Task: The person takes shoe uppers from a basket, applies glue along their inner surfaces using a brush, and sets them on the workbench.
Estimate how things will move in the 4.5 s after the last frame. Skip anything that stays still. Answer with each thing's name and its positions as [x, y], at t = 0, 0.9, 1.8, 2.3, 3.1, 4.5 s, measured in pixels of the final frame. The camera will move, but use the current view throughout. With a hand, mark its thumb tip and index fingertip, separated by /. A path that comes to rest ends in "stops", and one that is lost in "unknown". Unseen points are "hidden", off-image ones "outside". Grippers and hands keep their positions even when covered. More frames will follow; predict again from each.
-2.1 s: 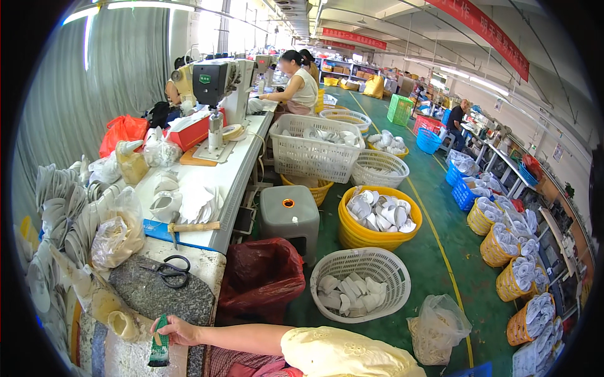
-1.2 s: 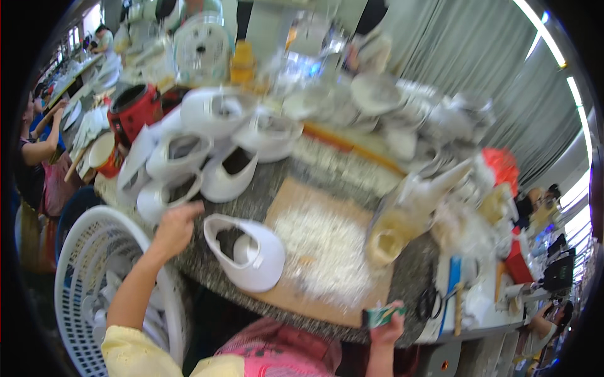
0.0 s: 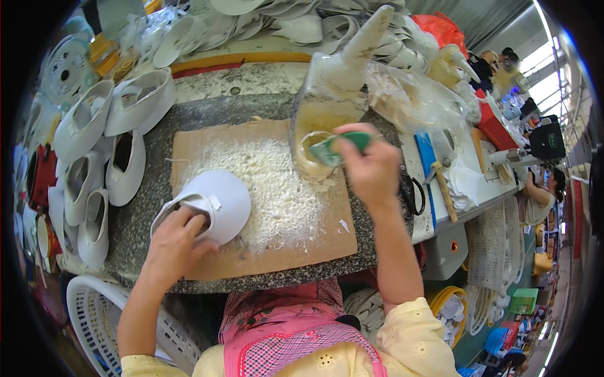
green glue brush: [338, 148] [267, 218] [367, 146] [281, 180] [244, 258] [328, 185]
white shoe upper: [206, 209] [221, 228] [173, 179] [228, 194] [188, 192] [194, 216]
left hand: [208, 244]/[203, 220] [233, 261]/[223, 250] [181, 214]/[175, 200] [166, 202]/[234, 184] [112, 200]/[182, 165] [245, 246]/[231, 228]
right hand: [345, 144]/[342, 135] [279, 219]/[268, 216] [375, 152]/[376, 141] [297, 183]/[296, 167] [259, 259]/[245, 256] [358, 176]/[347, 171]

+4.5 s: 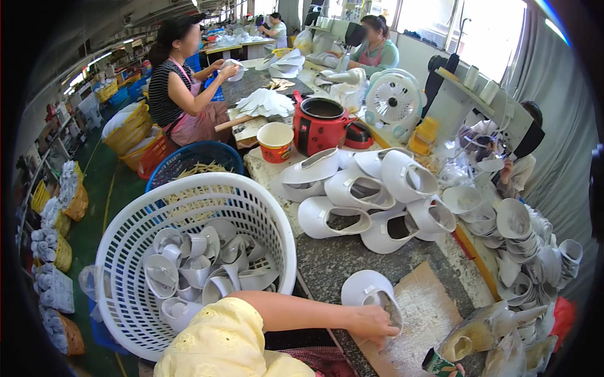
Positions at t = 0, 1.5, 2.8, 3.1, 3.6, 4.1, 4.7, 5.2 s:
green glue brush: [442, 364] [440, 376] [473, 355] outside [413, 366] [462, 333] [437, 347] [414, 361]
white shoe upper: [371, 299] [373, 297] [402, 302] [391, 321] [413, 333] [423, 328] [421, 324] [404, 320]
left hand: [378, 346]/[385, 331] [393, 336]/[389, 323] [389, 326]/[411, 319] [412, 327]/[418, 310] [416, 286]/[424, 314] [427, 285]/[420, 311] [437, 295]/[424, 308] [433, 331]/[424, 319]
right hand: [458, 372]/[455, 366] outside [477, 360]/[483, 357] outside/[464, 376] [414, 369]/[417, 367] [461, 345]/[465, 342] [436, 357]/[441, 354] [407, 373]/[412, 365]

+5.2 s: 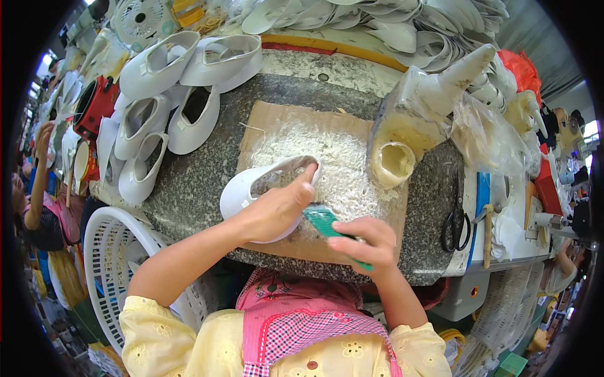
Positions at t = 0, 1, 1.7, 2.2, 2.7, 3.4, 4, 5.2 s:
green glue brush: [332, 229] [274, 238] [336, 265] [419, 183] [357, 201] [362, 229] [366, 180] [304, 167]
white shoe upper: [268, 195] [272, 190] [300, 213] [296, 146] [319, 149] [326, 155] [319, 163] [292, 172]
left hand: [307, 184]/[309, 164] [234, 197]/[233, 191] [268, 219]/[273, 212] [227, 187]/[239, 176] [302, 128]/[304, 123] [283, 158]/[308, 140] [287, 222]/[292, 209] [260, 220]/[271, 210]
right hand: [339, 248]/[331, 239] [287, 251]/[272, 248] [354, 258]/[348, 251] [436, 190]/[440, 182] [363, 214]/[362, 207] [382, 214]/[378, 207] [381, 180]/[382, 170] [309, 177]/[304, 166]

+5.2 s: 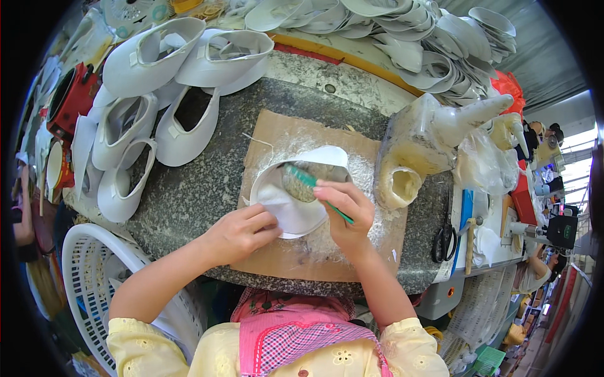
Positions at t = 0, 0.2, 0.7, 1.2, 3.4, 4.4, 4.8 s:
green glue brush: [316, 189] [298, 191] [325, 221] [352, 252] [338, 197] [354, 235] [395, 219]
white shoe upper: [297, 191] [294, 190] [298, 192] [316, 173] hidden [315, 65] [315, 65]
left hand: [264, 242]/[276, 232] [265, 242]/[273, 232] [263, 249]/[270, 237] [287, 183]/[292, 181] [265, 201]/[311, 169] [276, 118]/[266, 85] [94, 279]/[83, 266]
right hand: [320, 199]/[318, 190] [313, 204]/[305, 196] [334, 224]/[321, 226] [367, 242]/[370, 232] [328, 203]/[327, 195] [371, 228]/[368, 216] [418, 220]/[416, 206]

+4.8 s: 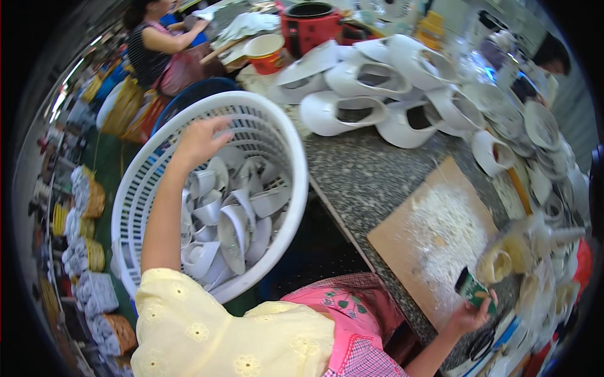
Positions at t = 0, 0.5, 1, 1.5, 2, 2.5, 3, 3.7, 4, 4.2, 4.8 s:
green glue brush: [475, 291] [459, 279] [509, 295] [496, 289] [457, 260] [510, 277] [494, 300] [469, 261] [489, 253] [497, 230] [490, 228]
white shoe upper: [269, 202] [268, 196] [460, 190] [441, 214] [435, 229] [472, 230] [453, 228] [461, 203] [456, 205] [469, 207] [472, 212]
left hand: [229, 138]/[229, 121] [259, 203]/[253, 196] [367, 238]/[393, 220] [404, 237]/[415, 225] [402, 243]/[414, 236] [435, 230]/[439, 222] [452, 222]/[438, 230] [439, 169]/[443, 202] [443, 191]/[432, 208] [454, 212]/[445, 211] [462, 211]/[449, 214]
right hand: [489, 300]/[493, 290] [476, 283]/[480, 277] [515, 296]/[520, 294] [500, 297]/[503, 294] [461, 263]/[466, 255] [508, 278]/[514, 273] [501, 302]/[505, 298] [471, 260]/[475, 253] [494, 254]/[496, 246] [503, 227]/[506, 222] [492, 223]/[494, 217]

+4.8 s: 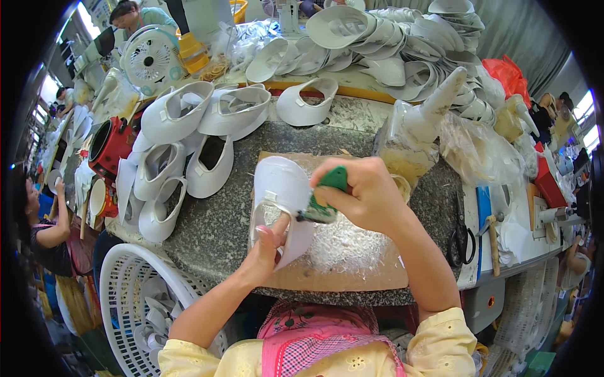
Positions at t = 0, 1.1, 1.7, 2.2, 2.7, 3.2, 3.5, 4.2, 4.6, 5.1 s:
green glue brush: [323, 198] [444, 207] [338, 270] [354, 227] [349, 258] [359, 252] [313, 259] [340, 277] [364, 263] [401, 232]
white shoe upper: [282, 209] [286, 205] [309, 216] [318, 216] [324, 219] [325, 220] [318, 218] [329, 233] [324, 227] [315, 228]
left hand: [260, 227]/[295, 205] [270, 255]/[284, 234] [249, 190]/[313, 192] [257, 173]/[322, 192] [309, 165]/[328, 187] [323, 201]/[321, 195] [280, 221]/[272, 212] [288, 255]/[299, 243] [286, 245]/[295, 233] [271, 238]/[280, 227]
right hand: [321, 191]/[317, 183] [447, 207]/[448, 201] [357, 265]/[352, 263] [360, 240]/[355, 238] [360, 271]/[354, 268] [365, 268]/[359, 263] [325, 277]/[315, 274] [349, 291]/[342, 287] [371, 276]/[368, 270] [403, 243]/[403, 237]

